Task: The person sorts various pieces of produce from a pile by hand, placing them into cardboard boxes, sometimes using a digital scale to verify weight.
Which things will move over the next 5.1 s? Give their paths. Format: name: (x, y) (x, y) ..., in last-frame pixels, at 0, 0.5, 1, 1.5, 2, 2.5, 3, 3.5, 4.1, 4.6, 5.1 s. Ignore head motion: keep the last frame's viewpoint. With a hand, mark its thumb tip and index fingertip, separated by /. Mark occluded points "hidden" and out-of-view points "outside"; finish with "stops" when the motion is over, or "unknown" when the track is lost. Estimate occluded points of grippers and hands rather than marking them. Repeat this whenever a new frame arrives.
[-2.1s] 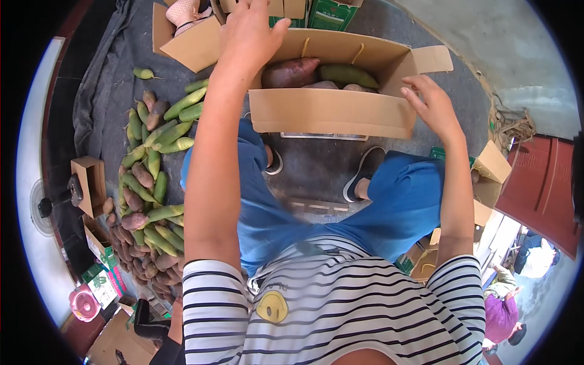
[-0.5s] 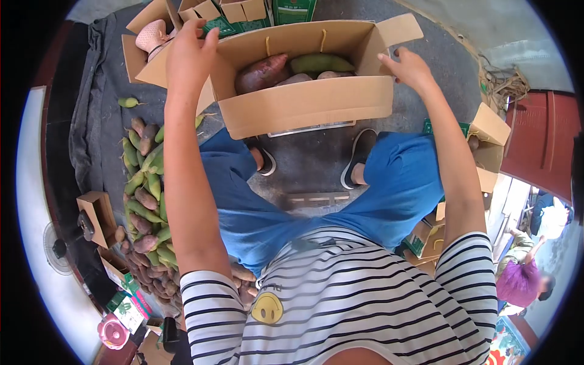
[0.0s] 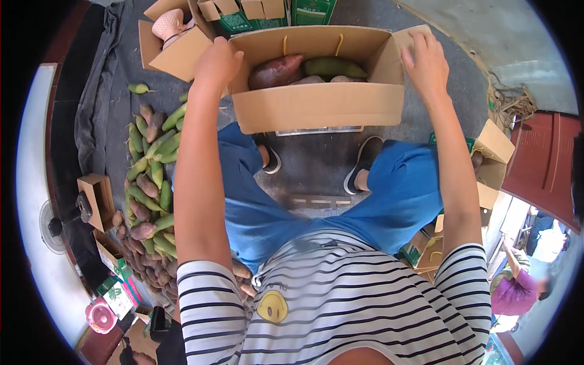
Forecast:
green cardboard box of produce: (316, 77) (312, 78) (314, 77) (313, 78) (313, 78) (320, 75) (326, 73) (427, 70) (477, 115) (469, 113) (469, 113)
left hand: (241, 54)/(221, 48) (239, 49)/(221, 46) (235, 51)/(218, 51) (232, 50)/(216, 50) (236, 56)/(221, 56) (239, 66)/(225, 73) (233, 65)/(230, 65) (369, 49)/(364, 48) (464, 123)/(458, 113) (371, 144)/(376, 127) (322, 130)/(329, 112)
right hand: (403, 47)/(413, 35) (396, 53)/(409, 48) (407, 45)/(415, 49) (406, 43)/(412, 49) (393, 56)/(411, 68) (396, 79)/(404, 90) (403, 76)/(402, 79) (481, 74)/(482, 78) (485, 117)/(485, 118) (427, 150)/(425, 148) (446, 232)/(449, 229)

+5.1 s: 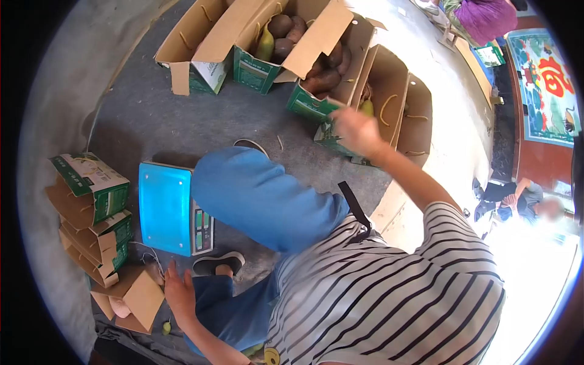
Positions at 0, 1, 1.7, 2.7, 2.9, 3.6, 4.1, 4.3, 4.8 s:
green cardboard box of produce: (278, 41) (278, 41) (278, 41) (278, 41) (278, 41) (269, 42) (271, 61) (276, 75) (195, 136)
green cardboard box of produce: (327, 73) (327, 73) (327, 73) (334, 76) (334, 76) (335, 109) stops
green cardboard box of produce: (374, 102) (374, 102) (370, 106) (371, 146) stops
green cardboard box of produce: (412, 123) (408, 145) (407, 172) stops
left hand: (185, 273)/(172, 262) (186, 278)/(175, 267) (185, 275)/(174, 263) (185, 275)/(172, 266) (186, 282)/(174, 273) (185, 279)/(170, 269) (185, 284)/(170, 276) (185, 281)/(170, 272) (181, 272)/(172, 270)
right hand: (342, 122)/(340, 116) (420, 168)/(424, 176) (391, 105)/(397, 115) (368, 69)/(376, 79) (365, 84)/(369, 91) (306, 61)/(295, 50) (312, 76)/(308, 74) (318, 93)/(316, 90) (245, 20)/(219, 19)

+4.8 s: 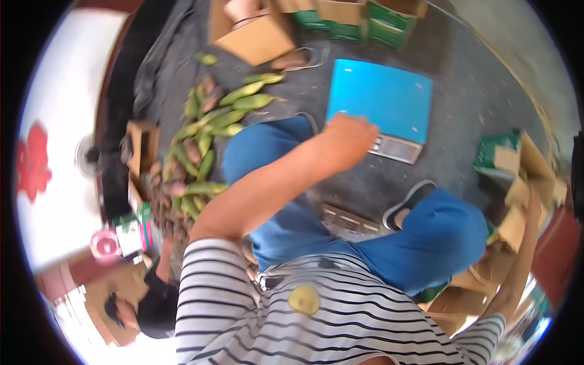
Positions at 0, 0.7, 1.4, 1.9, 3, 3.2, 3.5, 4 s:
green cardboard box of produce: (516, 162) (521, 177) (521, 202) (527, 228) stops
green cardboard box with large lid: (394, 20) (394, 20) (394, 20) (394, 20) outside (408, 1) outside (372, 57)
left hand: (363, 149)/(364, 134) (368, 154)/(378, 135) (365, 152)/(376, 134) (362, 158)/(374, 139) (329, 161)/(344, 137) (326, 160)/(342, 137) (330, 161)/(341, 135) (297, 67)/(257, 6)
right hand: (525, 207)/(531, 186) (522, 207)/(522, 194) (517, 228)/(515, 226) (544, 237)/(545, 226) (390, 19)/(391, 9) (401, 16)/(405, 13) (446, 2)/outside (491, 128)/(488, 115)

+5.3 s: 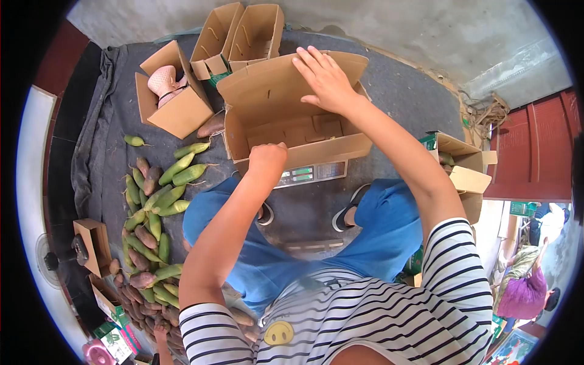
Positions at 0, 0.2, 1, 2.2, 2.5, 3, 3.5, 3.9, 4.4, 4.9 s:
left hand: (274, 158)/(276, 154) (274, 156)/(276, 151) (276, 158)/(277, 152) (284, 148)/(284, 135) (295, 153)/(295, 141) (260, 169)/(246, 130) unknown
right hand: (305, 96)/(296, 61) (298, 85)/(292, 54) (285, 75)/(289, 78) unknown

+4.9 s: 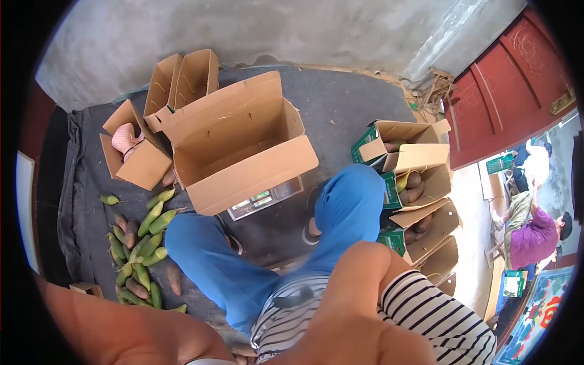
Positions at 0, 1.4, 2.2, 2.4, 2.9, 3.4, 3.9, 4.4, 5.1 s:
short green radish: hidden (180, 321) (180, 321) (180, 321) (180, 321) (180, 320) (196, 301) (214, 281) (214, 281)
large plump sweet potato: hidden hidden (199, 352) (199, 352) (199, 352) (199, 352) (199, 352) (210, 354) (210, 317)
right hand: outside outside (172, 250)/(160, 249) (168, 252)/(158, 252) (164, 255)/(158, 254) (158, 259)/(154, 258) stops

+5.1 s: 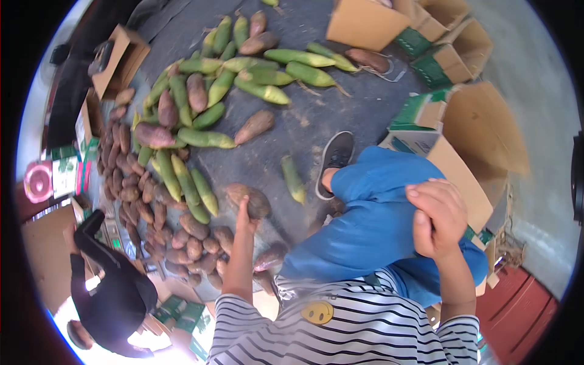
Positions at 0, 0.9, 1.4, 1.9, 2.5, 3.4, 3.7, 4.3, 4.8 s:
large plump sweet potato: (247, 200) (480, 153) (443, 147) (431, 144) (431, 144) (431, 144) (431, 144) (431, 144) hidden
tapered reddish sweet potato: (255, 127) (255, 127) (255, 127) (255, 127) (255, 127) (260, 125) (276, 153) (286, 149) (516, 163)
left hand: (246, 196)/(250, 196) (470, 164)/(486, 132) (438, 158)/(454, 134) (426, 113)/(428, 98) (282, 198)/(272, 188) (261, 140)/(246, 122) (275, 159)/(264, 135) (299, 156)/(276, 140) (503, 175)/(523, 141)
right hand: (420, 208)/(415, 192) (466, 190)/(465, 186) (465, 188)/(464, 184) (469, 189)/(468, 186) (468, 192)/(470, 186) (467, 184)/(468, 177) (467, 185)/(469, 179) (468, 188)/(470, 182) (467, 190)/(471, 185)

